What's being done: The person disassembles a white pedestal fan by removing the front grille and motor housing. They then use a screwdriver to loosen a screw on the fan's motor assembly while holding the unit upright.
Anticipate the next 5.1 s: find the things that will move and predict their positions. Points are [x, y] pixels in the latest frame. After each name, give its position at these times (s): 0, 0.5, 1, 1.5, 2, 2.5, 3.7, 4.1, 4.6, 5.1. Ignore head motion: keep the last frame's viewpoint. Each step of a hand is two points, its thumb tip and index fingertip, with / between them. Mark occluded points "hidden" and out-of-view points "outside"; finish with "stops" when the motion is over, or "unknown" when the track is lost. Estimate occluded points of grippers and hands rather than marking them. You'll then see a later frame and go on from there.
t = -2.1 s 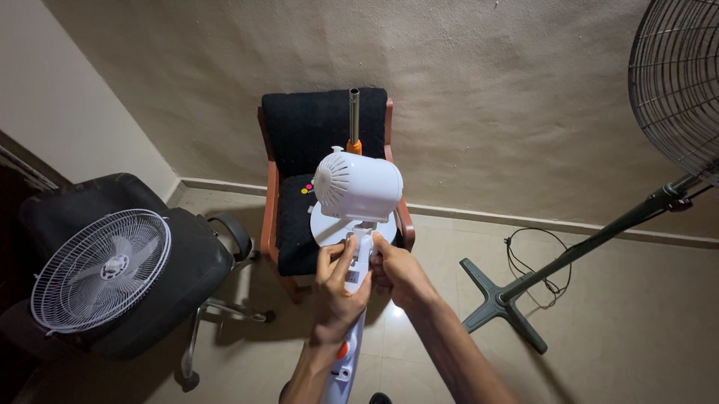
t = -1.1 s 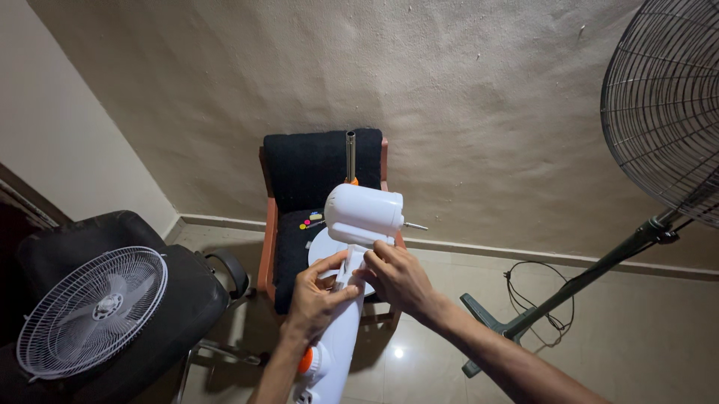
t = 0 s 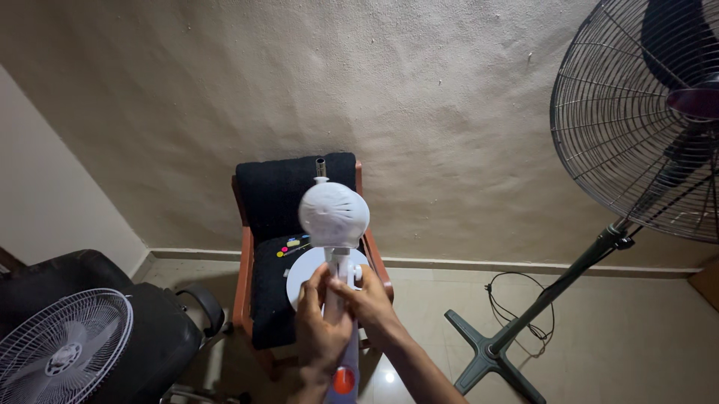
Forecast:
white fan motor head with control column: [339, 275] [357, 288] [341, 311] [232, 332] [159, 340] [124, 352] [226, 296] [227, 283] [218, 277] [224, 275]
left hand: [346, 300]/[323, 262] [344, 314]/[344, 292] [323, 333]/[310, 316] [243, 321]/[239, 314] [134, 323]/[161, 316] [90, 340]/[122, 331] [211, 301]/[223, 284] [218, 290]/[219, 266] [207, 280]/[234, 262] [205, 276]/[225, 268]
right hand: [332, 279]/[333, 272] [354, 289]/[350, 280] [327, 311]/[331, 298] [238, 358]/[250, 332] [186, 373]/[172, 335] [195, 390]/[195, 329] [270, 373]/[283, 318] [264, 359]/[279, 304] [256, 350]/[275, 295] [247, 311]/[262, 285]

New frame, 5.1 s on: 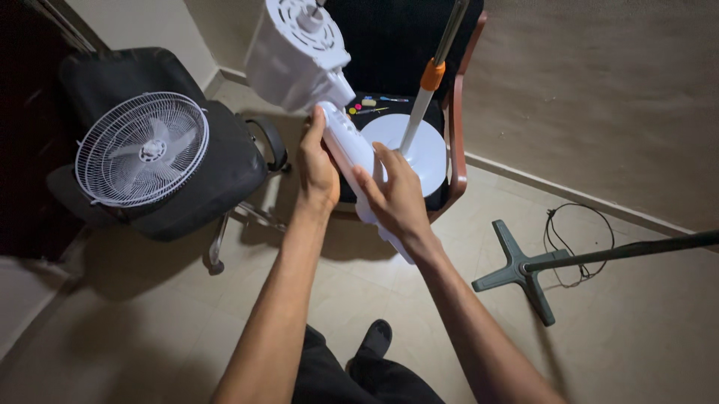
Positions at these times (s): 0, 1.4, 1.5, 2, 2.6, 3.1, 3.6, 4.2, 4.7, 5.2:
white fan motor head with control column: [336, 118] [319, 91] [311, 81] [322, 77] [326, 77] [310, 84] [306, 98] [304, 78] [303, 71] [308, 74]
left hand: [314, 111]/[335, 108] [324, 86]/[326, 93] [314, 79]/[318, 67] [333, 64]/[333, 44] [337, 42]/[340, 72] [298, 18]/[324, 32] [299, 43]/[324, 54] [297, 39]/[324, 43] [295, 39]/[322, 47] [304, 38]/[327, 47]
right hand: [358, 171]/[376, 145] [334, 22]/[334, 28] [329, 12]/[332, 16] [326, 8]/[336, 10] [325, 24]/[345, 12] [333, 58]/[331, 48] [335, 12]/outside outside outside outside

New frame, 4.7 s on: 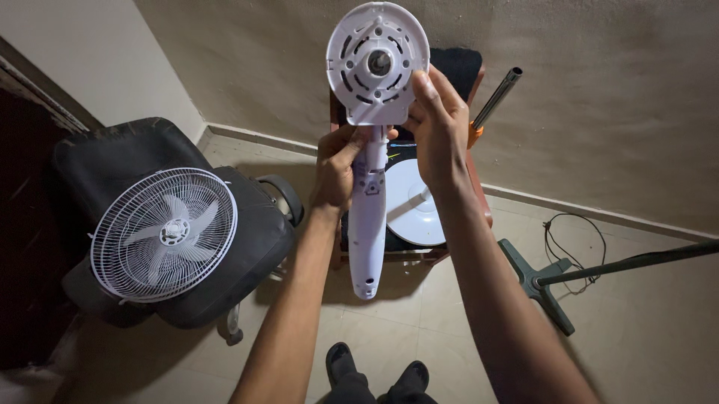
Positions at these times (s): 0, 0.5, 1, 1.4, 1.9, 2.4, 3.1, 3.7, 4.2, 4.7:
white fan motor head with control column: [372, 151] [374, 153] [372, 166] [369, 192] [367, 225] [358, 215] [357, 203] [354, 197] [359, 193] [364, 183]
small yellow-shafted screwdriver: [391, 157] [391, 157] [391, 157] [391, 157] [391, 157] [391, 157] [391, 157] [390, 161] [389, 165] [387, 121]
left hand: [364, 125]/[385, 127] [372, 122]/[390, 126] [363, 128]/[383, 130] [367, 141]/[379, 151] [364, 186]/[370, 193] [357, 187]/[358, 191] [352, 167]/[356, 181] [353, 167]/[360, 182] [362, 166]/[365, 176] [364, 150]/[372, 162]
right hand: [425, 78]/[408, 59] [431, 77]/[408, 70] [419, 90]/[396, 89] [405, 134]/[387, 137] [388, 200]/[378, 195] [386, 205]/[378, 209] [392, 185]/[388, 185] [385, 173]/[386, 179] [395, 176]/[393, 179] [394, 148]/[392, 151]

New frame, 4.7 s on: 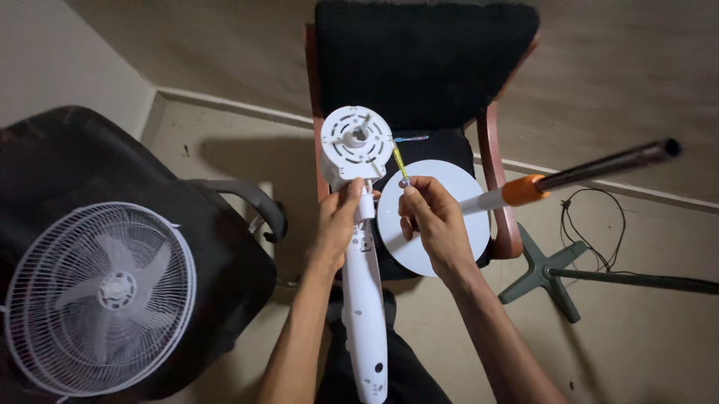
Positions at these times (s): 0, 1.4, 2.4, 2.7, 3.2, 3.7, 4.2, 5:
white fan motor head with control column: [361, 233] outside outside [379, 375] [373, 368] [356, 355] [352, 344] [345, 337]
small yellow-shafted screwdriver: [403, 174] [502, 333] [469, 349] [506, 315] outside outside [471, 351] outside
left hand: [359, 183]/[373, 192] [432, 398]/[414, 346] [400, 357]/[288, 298] [386, 356]/[293, 240] [423, 369]/[307, 226] [399, 323]/[289, 222] [396, 313]/[268, 218] [370, 342]/[255, 205]
right hand: [410, 189]/[405, 189] [441, 352]/[469, 287] [348, 385]/[447, 313] [456, 338]/[475, 273] outside/[492, 374] outside/[497, 377] [478, 358]/[474, 317] outside/[483, 386]

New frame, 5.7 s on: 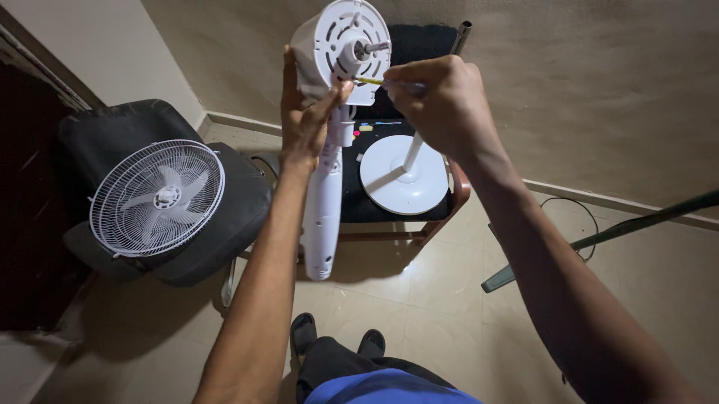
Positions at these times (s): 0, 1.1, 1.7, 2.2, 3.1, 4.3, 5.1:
white fan motor head with control column: [331, 137] [326, 152] [331, 140] [324, 137] [324, 142] [318, 135] [318, 123]
small yellow-shafted screwdriver: [388, 83] [380, 97] [392, 91] [383, 88] [383, 91] [383, 98] [387, 83]
left hand: [344, 93]/[289, 48] [347, 102]/[285, 57] [355, 93]/[288, 40] [350, 89]/[283, 34] [351, 92]/[285, 32] [350, 100]/[291, 30] [350, 89]/[284, 14]
right hand: [393, 85]/[384, 72] [388, 96]/[379, 95] [394, 90]/[392, 108] [399, 101]/[396, 106] [387, 96]/[398, 106] [390, 107]/[390, 101] [388, 90]/[386, 95]

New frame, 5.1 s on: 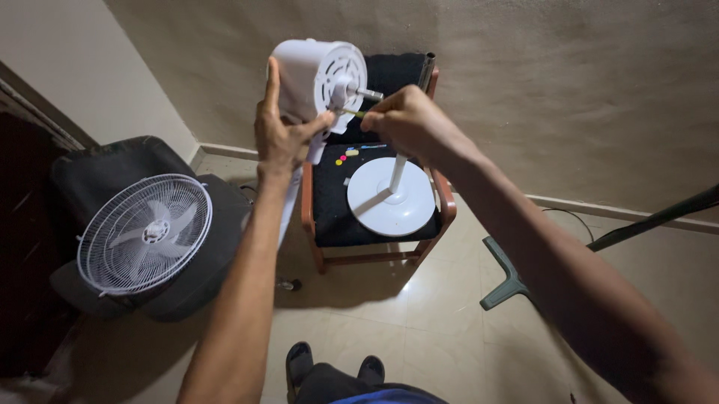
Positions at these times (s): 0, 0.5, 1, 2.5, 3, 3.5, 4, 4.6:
small yellow-shafted screwdriver: [365, 116] [362, 125] [361, 114] [362, 96] [361, 102] stops
left hand: [332, 122]/[268, 58] [332, 129]/[272, 68] [331, 117]/[270, 66] [326, 104]/[262, 51] [326, 106]/[259, 44] [325, 113]/[263, 58] stops
right hand: [367, 122]/[365, 126] [373, 130]/[369, 135] [366, 122]/[373, 127] [370, 96]/[368, 105] [363, 104]/[358, 107] [371, 113]/[375, 118] [369, 104]/[369, 117] [370, 107]/[365, 106]

